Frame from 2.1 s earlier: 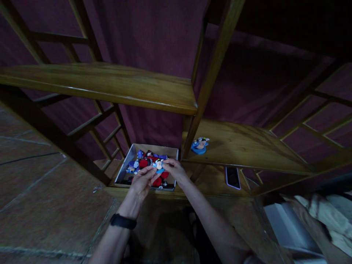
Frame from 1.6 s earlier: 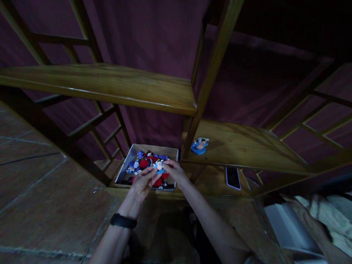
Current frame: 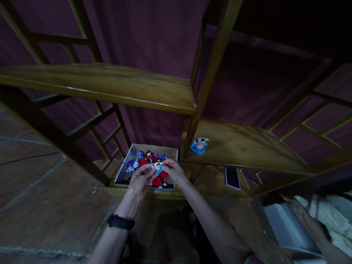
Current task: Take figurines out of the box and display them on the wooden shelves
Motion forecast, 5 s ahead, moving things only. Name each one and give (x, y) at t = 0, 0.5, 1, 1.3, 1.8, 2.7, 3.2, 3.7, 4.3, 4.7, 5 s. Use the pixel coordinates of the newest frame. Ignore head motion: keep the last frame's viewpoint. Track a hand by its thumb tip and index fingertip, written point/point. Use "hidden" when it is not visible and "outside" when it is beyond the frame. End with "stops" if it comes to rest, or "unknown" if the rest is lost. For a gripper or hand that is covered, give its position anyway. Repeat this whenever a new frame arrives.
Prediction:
small blue and white figurine: (157, 168) (157, 167) (159, 164) (160, 162) (159, 166) (159, 164) (163, 168) (165, 170) (159, 166) stops
left hand: (156, 171)/(153, 165) (160, 172)/(157, 164) (160, 170)/(157, 162) (158, 170)/(156, 163) (158, 170)/(157, 164) (160, 170)/(156, 158) (156, 177)/(164, 162) (156, 178)/(166, 164) (157, 172)/(157, 160) (157, 169)/(155, 163) (156, 169)/(152, 166)

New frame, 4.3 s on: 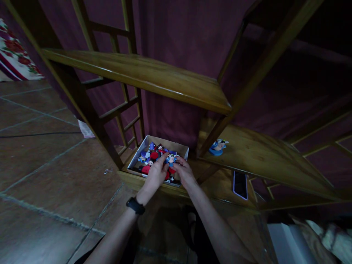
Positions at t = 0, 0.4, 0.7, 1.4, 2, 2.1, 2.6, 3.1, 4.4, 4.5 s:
left hand: (168, 165)/(170, 154) (170, 162)/(168, 157) (168, 162)/(164, 159) (168, 163)/(164, 159) (168, 163)/(165, 157) (168, 163)/(165, 157) (164, 164)/(162, 157) stops

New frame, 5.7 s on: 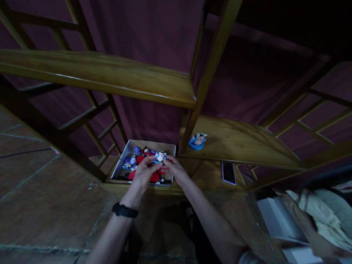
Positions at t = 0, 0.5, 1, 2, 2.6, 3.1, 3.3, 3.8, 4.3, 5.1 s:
small blue and white figurine: (160, 158) (160, 158) (161, 160) (161, 169) (167, 199) (166, 206) (166, 214) (169, 215) (174, 212) (171, 221)
left hand: (162, 164)/(157, 158) (162, 164)/(157, 158) (162, 167)/(158, 160) (163, 183)/(158, 172) (169, 215)/(164, 199) (168, 225)/(166, 208) (168, 233)/(166, 214) (171, 233)/(169, 218) (175, 230)/(172, 213) (170, 227)/(168, 219)
right hand: (162, 159)/(163, 158) (162, 159)/(163, 158) (163, 162)/(163, 161) (164, 172)/(164, 172) (173, 200)/(170, 195) (173, 212)/(170, 207) (173, 218)/(171, 212) (176, 216)/(174, 209) (179, 214)/(178, 209) (177, 225)/(177, 218)

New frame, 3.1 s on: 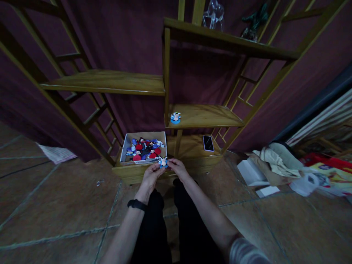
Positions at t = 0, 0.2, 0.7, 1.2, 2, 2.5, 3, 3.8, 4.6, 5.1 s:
small blue and white figurine: (163, 162) (164, 166) (166, 167) (169, 166) (168, 170) stops
right hand: (167, 163)/(166, 163) (168, 165)/(167, 165) (170, 165)/(169, 165) (172, 165)/(172, 166) (171, 169)/(172, 169) stops

